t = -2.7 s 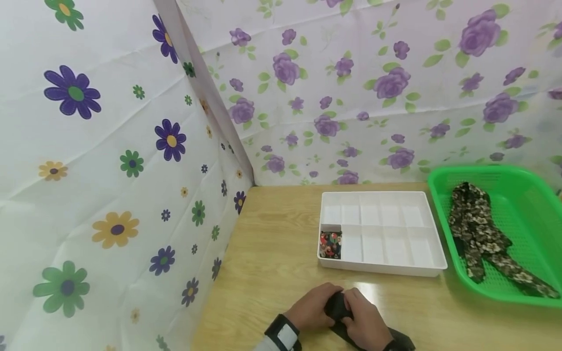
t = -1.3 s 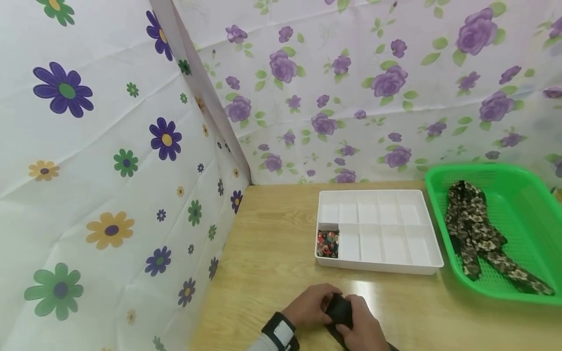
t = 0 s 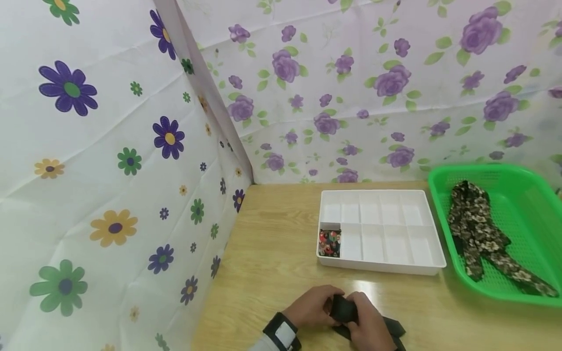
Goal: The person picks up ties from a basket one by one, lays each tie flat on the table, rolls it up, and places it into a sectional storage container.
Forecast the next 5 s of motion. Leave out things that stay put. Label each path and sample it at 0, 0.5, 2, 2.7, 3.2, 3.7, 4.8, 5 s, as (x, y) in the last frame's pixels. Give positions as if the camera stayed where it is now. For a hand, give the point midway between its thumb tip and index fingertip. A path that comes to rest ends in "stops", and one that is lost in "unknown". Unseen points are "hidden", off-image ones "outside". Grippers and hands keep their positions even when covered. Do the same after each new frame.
dark green tie: (344, 310) (346, 310) (345, 311) (344, 309) (347, 311) (344, 310) (345, 297) (345, 293)
left hand: (337, 304) (338, 303) (339, 304) (343, 304) (342, 299) (338, 299) (341, 285) (341, 284)

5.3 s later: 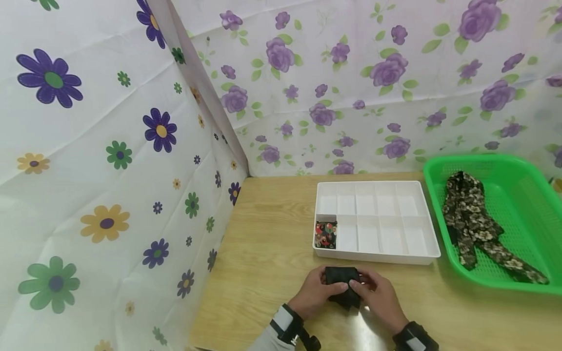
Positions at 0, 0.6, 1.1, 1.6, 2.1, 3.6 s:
dark green tie: (342, 283) (344, 279) (347, 262) (350, 233) stops
left hand: (339, 275) (344, 271) (338, 249) (311, 232) stops
right hand: (347, 272) (346, 266) (343, 250) (346, 222) (344, 223) (339, 227)

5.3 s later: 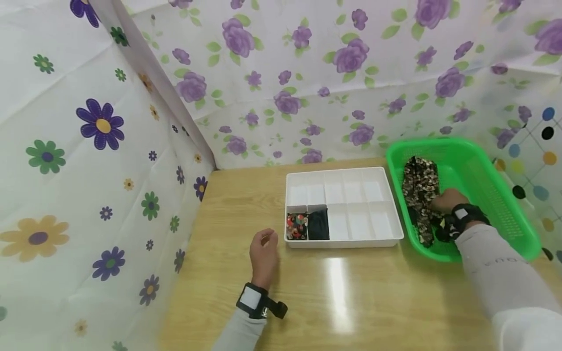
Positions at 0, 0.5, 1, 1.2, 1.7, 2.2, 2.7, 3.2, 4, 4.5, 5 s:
brown floral tie: (425, 198) (420, 179) (363, 208) (358, 201) (334, 251) (324, 292) (327, 290) (333, 290) (351, 293) (358, 295) (352, 294)
left hand: (270, 229) (306, 211) (345, 190) (331, 180) (227, 205) (211, 256) (210, 262) (220, 263) (224, 274) (226, 283) (223, 286)
right hand: (428, 205) (418, 165) unknown

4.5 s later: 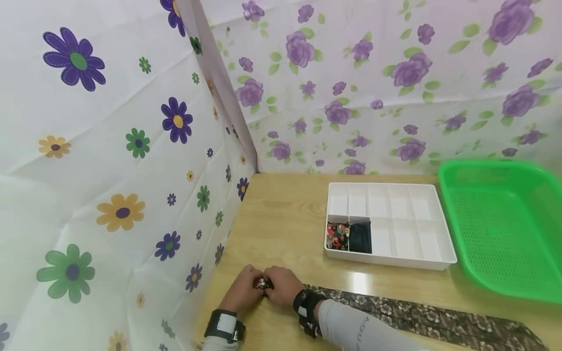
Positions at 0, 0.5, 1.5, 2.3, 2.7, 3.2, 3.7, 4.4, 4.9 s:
brown floral tie: (404, 315) (396, 313) (387, 309) (384, 310) (387, 310) (388, 311) (388, 311) (391, 312) (393, 313)
left hand: (262, 283) (259, 286) (265, 288) (266, 284) (268, 286) (269, 287) (269, 284) (274, 284) (275, 286)
right hand: (264, 284) (264, 288) (268, 289) (264, 286) (268, 290) (272, 291) (270, 289) (273, 292) (277, 292)

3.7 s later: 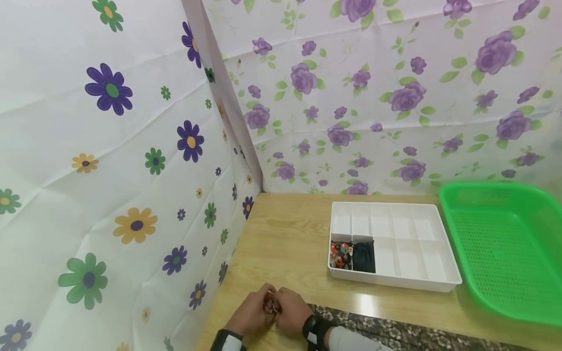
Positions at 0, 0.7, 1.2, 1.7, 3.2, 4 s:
brown floral tie: (393, 331) (397, 332) (399, 333) (402, 335) stops
left hand: (273, 301) (277, 302) (278, 303) (280, 303) stops

